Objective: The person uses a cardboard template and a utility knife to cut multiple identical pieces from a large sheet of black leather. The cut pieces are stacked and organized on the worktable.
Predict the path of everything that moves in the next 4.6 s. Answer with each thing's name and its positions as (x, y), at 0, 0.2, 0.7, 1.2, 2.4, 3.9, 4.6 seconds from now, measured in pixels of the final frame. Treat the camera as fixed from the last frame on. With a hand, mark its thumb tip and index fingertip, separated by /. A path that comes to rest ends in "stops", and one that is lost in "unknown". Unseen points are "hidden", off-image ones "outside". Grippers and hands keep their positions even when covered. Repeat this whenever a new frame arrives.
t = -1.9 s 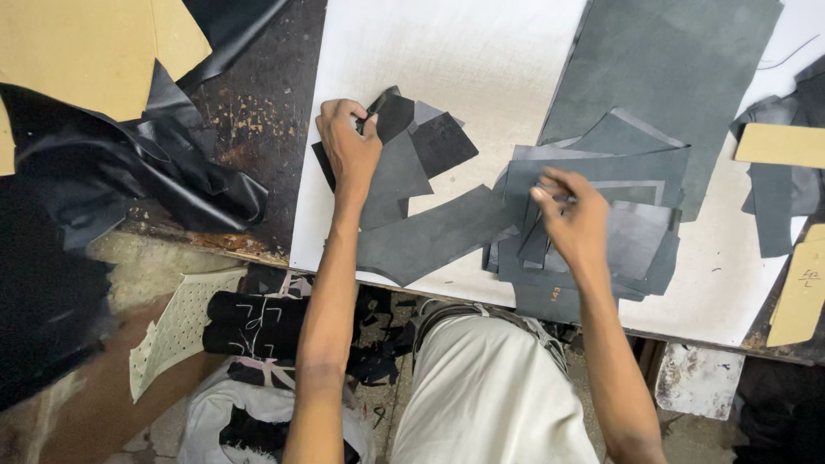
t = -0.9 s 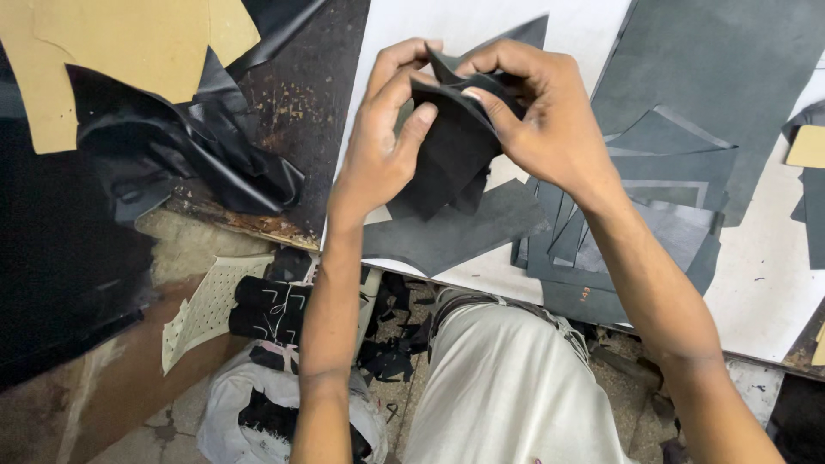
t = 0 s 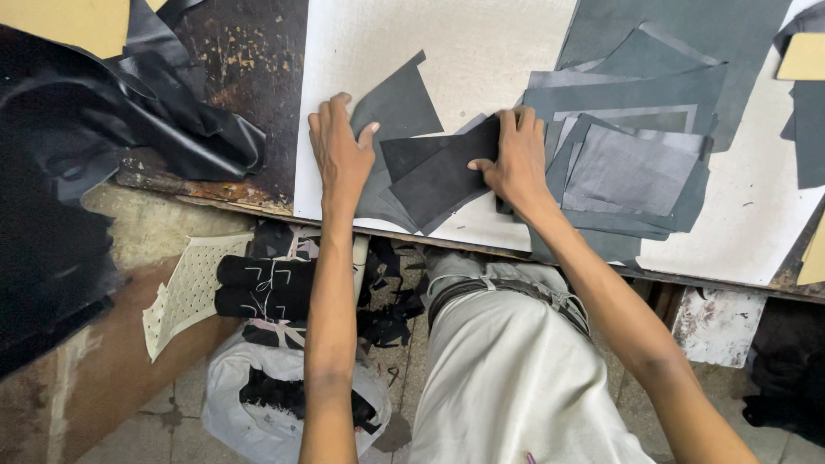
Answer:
pointed notched grey leather piece: (393, 110) (377, 110) (272, 142) (633, 168) (634, 157) stops
small black leather rectangle: (419, 152) (411, 155) (530, 151) (637, 154) hidden hidden hidden
small black leather rectangle: (445, 180) (442, 185) (550, 194) (655, 188) hidden hidden hidden
long curved grey leather piece: (384, 200) (384, 200) (461, 158) (554, 133) stops
left hand: (373, 130)/(351, 105) (344, 119)/(337, 108) (273, 170)/(261, 145) (581, 221)/(600, 183) (599, 199)/(602, 154) (594, 195)/(592, 153) (634, 247)/(649, 235)
right hand: (476, 163)/(502, 115) (471, 165)/(501, 124) (590, 196)/(601, 182) (667, 186)/(685, 172) (605, 184)/(627, 141) (698, 229)/(695, 214) (792, 117)/outside

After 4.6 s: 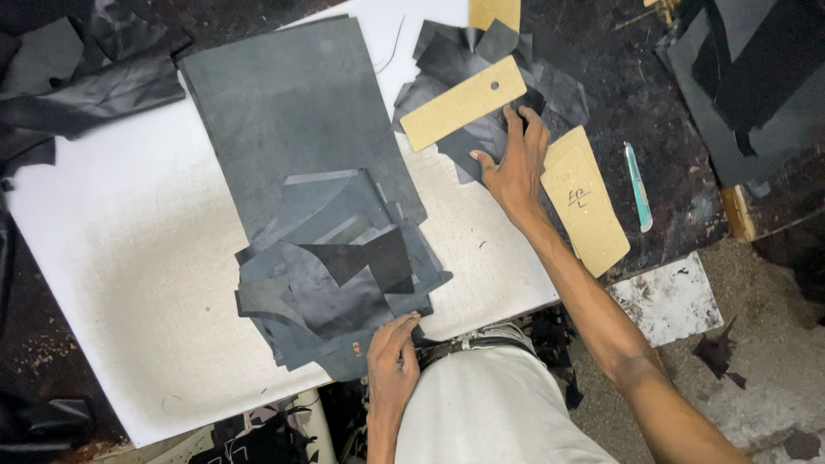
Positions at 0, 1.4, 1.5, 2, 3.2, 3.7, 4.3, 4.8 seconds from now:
bunch of black leather cut pieces: (490, 116) (489, 110) (493, 132) (499, 188) (498, 184) (511, 192) (501, 189) (499, 188)
left hand: (406, 335)/(414, 317) (469, 142)/(459, 140) (469, 149)/(462, 151) (461, 213)/(449, 202) (474, 198)/(464, 195) (479, 191)/(467, 187) (476, 199)/(466, 191) (488, 212)/(467, 193)
right hand: (475, 156)/(509, 109) (478, 113)/(489, 88) (499, 133)/(507, 113) (580, 141)/(593, 157) (510, 212)/(526, 204) (608, 205)/(611, 206) (516, 199)/(515, 186) (506, 216)/(513, 199)

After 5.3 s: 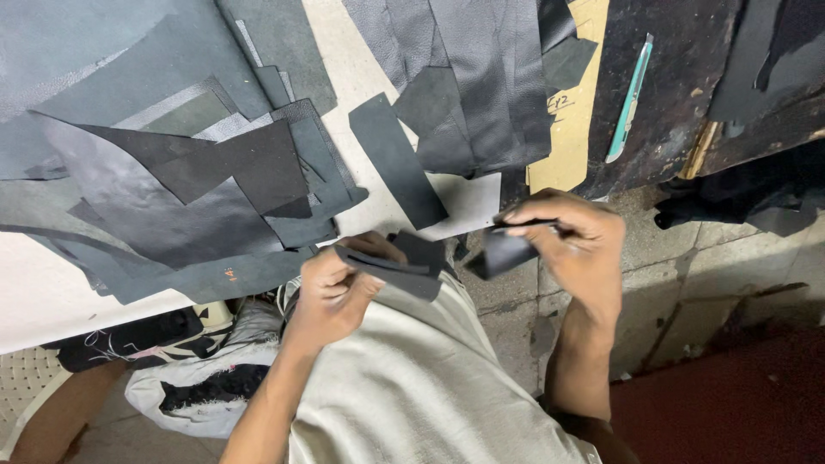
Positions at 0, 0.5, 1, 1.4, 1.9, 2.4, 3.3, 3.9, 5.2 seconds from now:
bunch of black leather cut pieces: (470, 77) (470, 77) (470, 77) (470, 77) (470, 77) (470, 77) (464, 54) (452, 70) (452, 70)
small bundle of black leather pieces: (397, 264) (361, 357) (341, 350) (355, 338) (324, 338) (322, 328) (308, 311) (303, 306) (331, 311)
glossy black leather strip: (509, 247) (473, 227) (405, 168) (398, 162) (398, 162) (398, 162) (398, 162) (394, 158) (395, 175)
left hand: (384, 272)/(390, 263) (341, 353)/(348, 336) (337, 368)/(342, 353) (337, 344)/(343, 325) (310, 337)/(308, 314) (310, 333)/(310, 317) (286, 320)/(285, 300) (278, 320)/(274, 296) (333, 333)/(317, 319)
right hand: (517, 220)/(516, 210) (466, 191)/(462, 180) (408, 120)/(399, 102) (473, 57)/(505, 30) (477, 122)/(479, 113) (468, 83)/(462, 61) (445, 112)/(463, 109) (425, 179)/(437, 153) (475, 180)/(469, 166)

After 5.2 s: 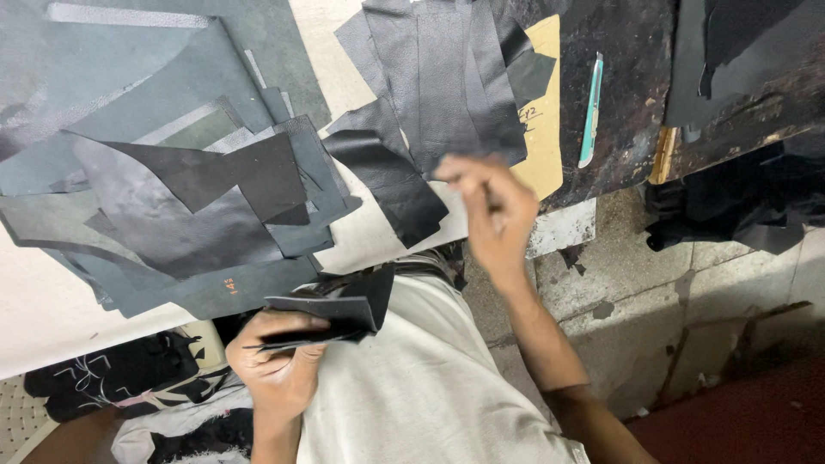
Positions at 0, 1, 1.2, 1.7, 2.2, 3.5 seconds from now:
small bundle of black leather pieces: (329, 313) (335, 303) (364, 308) (380, 259) (594, 211) (180, 204)
glossy black leather strip: (387, 178) (387, 178) (387, 178) (387, 178) (403, 186) hidden
left hand: (331, 333)/(316, 321) (336, 328)/(310, 308) (366, 331)/(351, 310) (385, 274)/(376, 252) (387, 159)/(372, 127) (153, 220)/(105, 207)
right hand: (458, 184)/(452, 172) (535, 106)/(537, 101) (534, 154)/(532, 144) (404, 297)/(408, 272) (601, 243)/(604, 201) (250, 176)/(277, 156)

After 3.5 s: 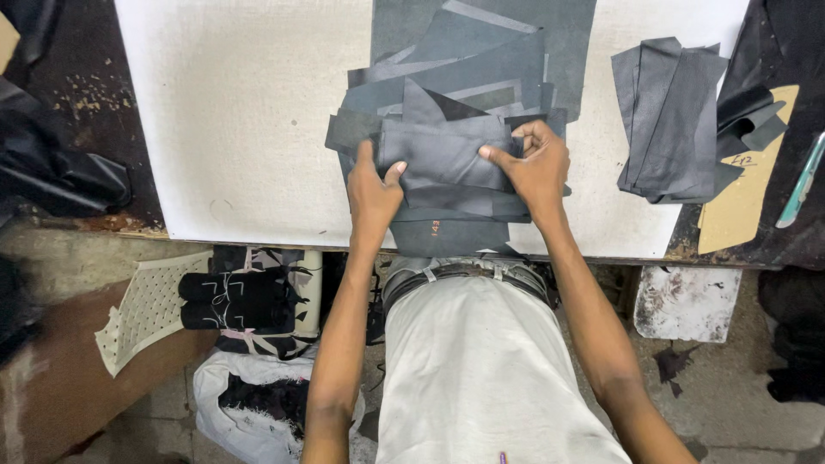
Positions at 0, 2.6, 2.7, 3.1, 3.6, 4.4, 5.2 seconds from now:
teal utility knife: (802, 180) hidden hidden (333, 178) (341, 182) (309, 64) (358, 135)
large black leather sheet with a small hole: (58, 168) (211, 179) (222, 183) (226, 170) (248, 163) (181, 87) (242, 116)
left hand: (408, 165)/(383, 145) (284, 256)/(297, 247) (296, 267)/(310, 258) (220, 190)/(214, 177) (224, 195)/(194, 184) outside (205, 70)/(140, 35)

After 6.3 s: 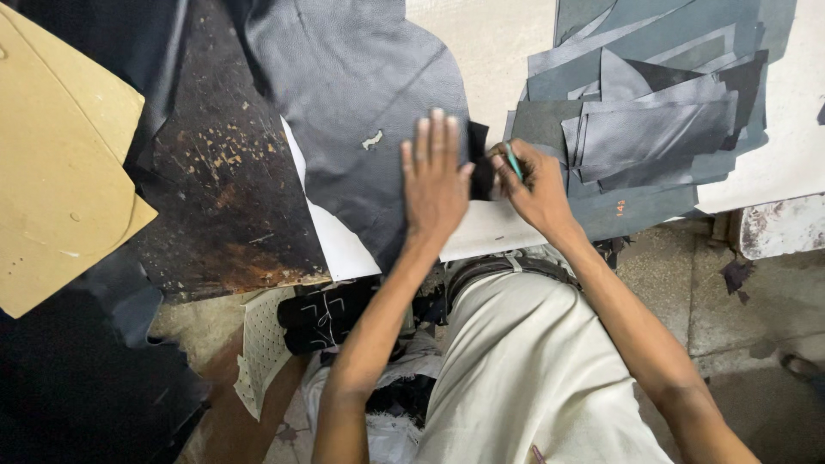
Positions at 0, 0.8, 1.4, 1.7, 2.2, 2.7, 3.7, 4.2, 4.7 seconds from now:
teal utility knife: (514, 164) (822, 90) hidden hidden hidden (513, 174) (512, 164) (438, 108) (500, 98)
large black leather sheet with a small hole: (374, 110) (374, 135) stops
small rounded cardboard template with a hole: hidden hidden hidden hidden outside (431, 166) (437, 165) (437, 156) (440, 155)
left hand: (472, 165)/(448, 120) (463, 204)/(445, 175) (437, 207)/(435, 181) (442, 203)/(444, 187) (446, 207)/(442, 194) (444, 205)/(427, 182) (447, 204)/(437, 184) (471, 176)/(470, 134) (463, 187)/(460, 129)
right hand: (496, 160)/(497, 163) (800, 72)/(776, 87) unknown

